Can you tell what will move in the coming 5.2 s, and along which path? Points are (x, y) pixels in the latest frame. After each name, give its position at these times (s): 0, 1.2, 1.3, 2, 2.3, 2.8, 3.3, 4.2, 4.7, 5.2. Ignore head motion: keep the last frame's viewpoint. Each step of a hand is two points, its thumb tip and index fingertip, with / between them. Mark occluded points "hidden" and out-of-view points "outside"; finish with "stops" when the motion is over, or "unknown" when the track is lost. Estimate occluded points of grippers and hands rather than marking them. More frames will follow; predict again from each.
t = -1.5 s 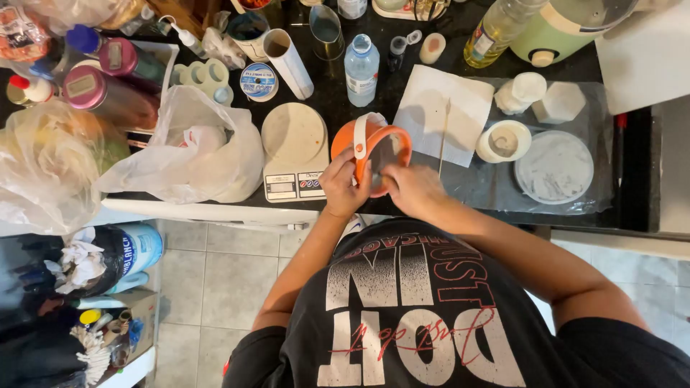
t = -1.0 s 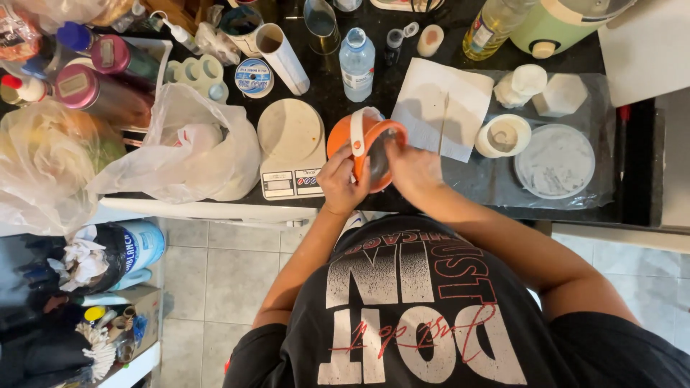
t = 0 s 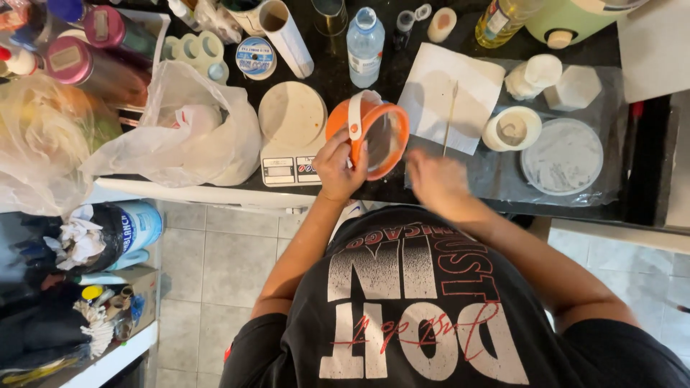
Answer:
orange bucket with white handle: (368, 136) (362, 138) (367, 140) (363, 141) (363, 143) (385, 132) (440, 148) (500, 141) (476, 140) (474, 142)
spoon with dark blue handle: hidden (379, 165) (385, 153) (387, 154) (389, 155) (391, 156) (467, 182) (534, 131) (554, 130) (556, 138)
crumpled white tissue: hidden hidden hidden hidden hidden (342, 143) (391, 159) (457, 173) (438, 168) (437, 166)
left hand: (365, 141)/(354, 156) (344, 138)/(335, 156) (341, 135)/(333, 154) (336, 127)/(324, 149) (338, 126)/(327, 150) (367, 125)/(352, 146) (416, 137)/(396, 161) (473, 145)/(464, 169) (453, 140)/(445, 164) (452, 139)/(445, 164)
right hand: (406, 169)/(411, 165) (374, 176)/(370, 170) (402, 165)/(392, 156) (372, 180)/(370, 179) (372, 172)/(372, 174) (399, 172)/(395, 173) (463, 190)/(458, 181) (588, 125)/(568, 124) (600, 134)/(583, 129) (596, 150)/(583, 143)

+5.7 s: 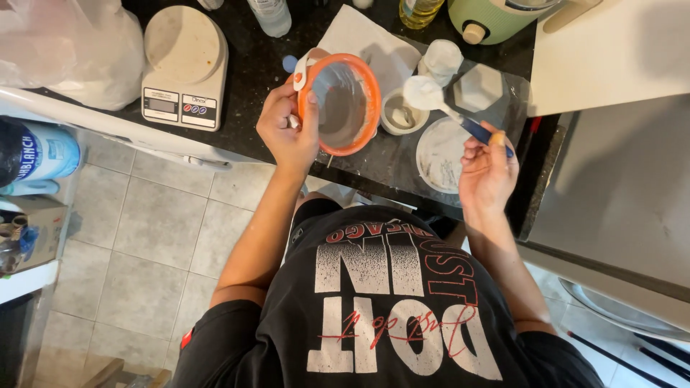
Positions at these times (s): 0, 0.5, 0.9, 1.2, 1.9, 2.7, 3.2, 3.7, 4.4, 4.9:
orange bucket with white handle: (337, 103) (341, 102) (334, 106) (344, 82) (326, 88) (306, 96) (319, 97) (337, 105) (341, 93) (316, 88)
spoon with dark blue handle: (455, 116) (364, 146) (352, 131) (393, 96) (453, 112) (444, 130) (462, 124) (388, 116) (379, 115) (446, 130)
crumpled white tissue: (293, 122) (318, 142) (313, 151) (296, 114) (278, 107) (261, 115) (274, 116) (303, 138) (290, 126) (262, 115)
left hand: (312, 93)/(306, 121) (343, 111)/(330, 134) (330, 124)/(319, 142) (312, 80)/(307, 111) (294, 78)/(291, 107) (272, 88)/(271, 119) (287, 89)/(282, 120) (331, 111)/(320, 133) (302, 96)/(303, 125) (272, 87)/(276, 117)
right hand: (501, 136)/(486, 126) (363, 154)/(363, 145) (384, 133)/(370, 130) (439, 97)/(423, 98) (492, 126)/(476, 119) (468, 153)/(463, 142) (496, 143)/(485, 133) (391, 138)/(394, 124) (421, 126)/(405, 118) (477, 152)/(471, 140)

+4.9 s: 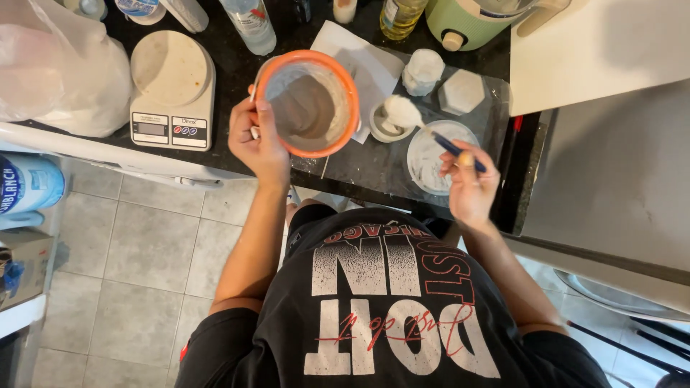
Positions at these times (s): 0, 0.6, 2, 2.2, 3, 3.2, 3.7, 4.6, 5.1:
orange bucket with white handle: (306, 102) (248, 100) (242, 81) stops
spoon with dark blue handle: (433, 135) (430, 144) (262, 104) stops
round white cup-shaped mold: (389, 121) (389, 121) (392, 119) (396, 123) (388, 126) (385, 124) (394, 132) (383, 136) (376, 135)
crumpled white tissue: (254, 133) hidden (225, 140) stops
left hand: (263, 105)/(269, 133) (207, 106)/(220, 117) (398, 152)/(370, 96) (408, 149)/(389, 100) (397, 152)/(381, 109) (394, 153)/(377, 103) (403, 160)/(390, 105) (397, 161)/(382, 97) (394, 158)/(379, 114)
right hand: (465, 154)/(458, 143) (445, 162)/(443, 157) (371, 143)/(414, 104) (375, 145)/(410, 110) (373, 151)/(402, 109) (371, 147)/(396, 105) (371, 151)/(408, 113) (384, 162)/(386, 104) (366, 160)/(393, 110)

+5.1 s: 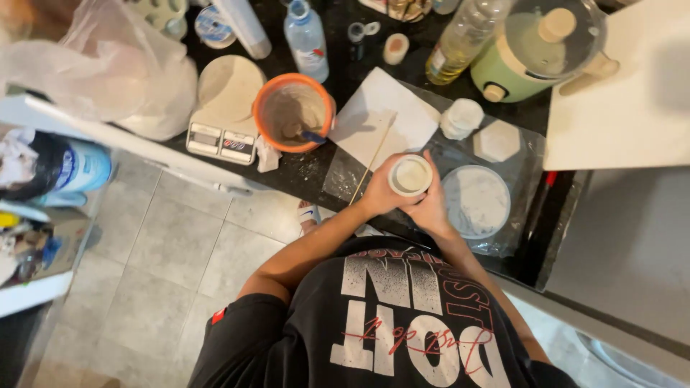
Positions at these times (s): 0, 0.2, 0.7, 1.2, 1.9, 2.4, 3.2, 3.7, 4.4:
orange bucket with white handle: (293, 112) (293, 112) (293, 112) (293, 112) (293, 112) (293, 112) (278, 111) (280, 129) (317, 123)
spoon with dark blue handle: (307, 135) (307, 135) (307, 135) (307, 135) (307, 135) (307, 135) (293, 134) (298, 126) (309, 160)
left hand: (424, 199)/(414, 156) (428, 198)/(421, 155) (431, 194)/(420, 148) (430, 196)/(421, 147) (428, 201)/(422, 156) (430, 198)/(423, 149) (255, 117)/(260, 135) (269, 142)/(265, 155) (288, 144)/(290, 139)
right hand: (396, 195)/(428, 153) (397, 195)/(433, 152) (404, 187)/(433, 150) (409, 190)/(430, 146) (414, 195)/(434, 157) (411, 203)/(443, 150) (309, 148)/(322, 122) (303, 137)/(306, 124) (311, 173)/(311, 164)

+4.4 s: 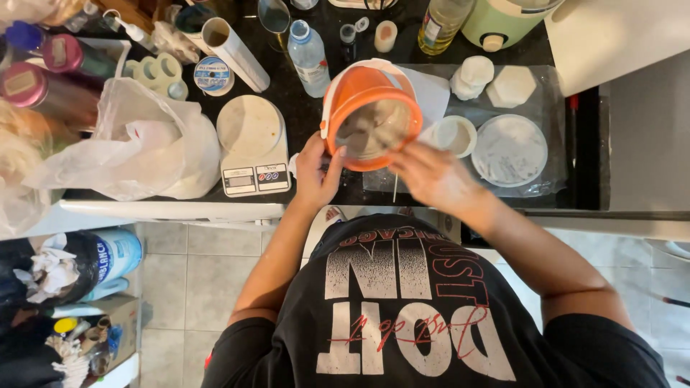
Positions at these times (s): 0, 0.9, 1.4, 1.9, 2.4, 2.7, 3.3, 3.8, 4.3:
orange bucket with white handle: (371, 116) (413, 108) (370, 122) (387, 115) (437, 107) (447, 103) (459, 89) stops
spoon with dark blue handle: (386, 149) (481, 119) (491, 151) (511, 152) (447, 111) (457, 106) (470, 97) (482, 90) (480, 94)
left hand: (339, 149)/(337, 145) (383, 138)/(385, 146) (345, 152)/(351, 161) (358, 143)/(361, 152) (405, 129)/(399, 142) (408, 130)/(403, 141) (420, 127)/(412, 136) (425, 124)/(414, 138) (432, 129)/(414, 139)
right hand: (380, 164)/(378, 156) (527, 126)/(512, 123) (512, 166)/(507, 158) (543, 170)/(533, 162) (460, 129)/(460, 118) (476, 135)/(472, 120) (483, 148)/(472, 139) (490, 126)/(490, 108) (489, 120)/(490, 113)

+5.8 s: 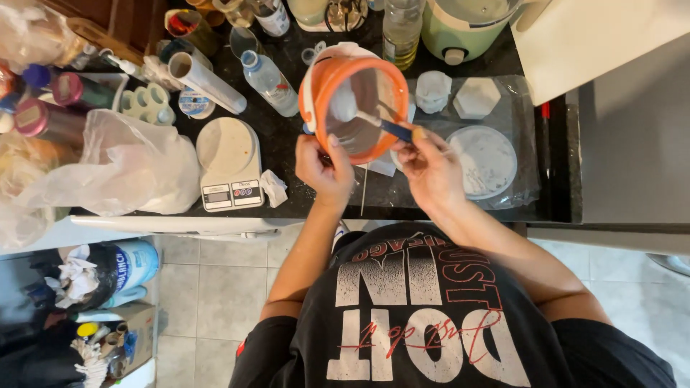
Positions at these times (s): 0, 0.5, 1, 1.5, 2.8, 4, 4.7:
orange bucket with white handle: (355, 106) (334, 122) (327, 128) (328, 127) (354, 132) (360, 128) (356, 122)
spoon with dark blue handle: (382, 123) (451, 158) (438, 182) (437, 177) (381, 135) (374, 184) (410, 143)
left hand: (330, 137)/(330, 154) (305, 140)/(309, 159) (300, 146)/(304, 166) (300, 144)/(303, 163) (307, 149)/(315, 163) (314, 173)/(303, 179) (337, 175)/(324, 177)
right hand: (416, 133)/(404, 125) (486, 172)/(477, 163) (447, 197)/(447, 190) (450, 195)/(449, 188) (385, 155)/(383, 143) (417, 209)/(379, 201) (425, 172)/(412, 154)

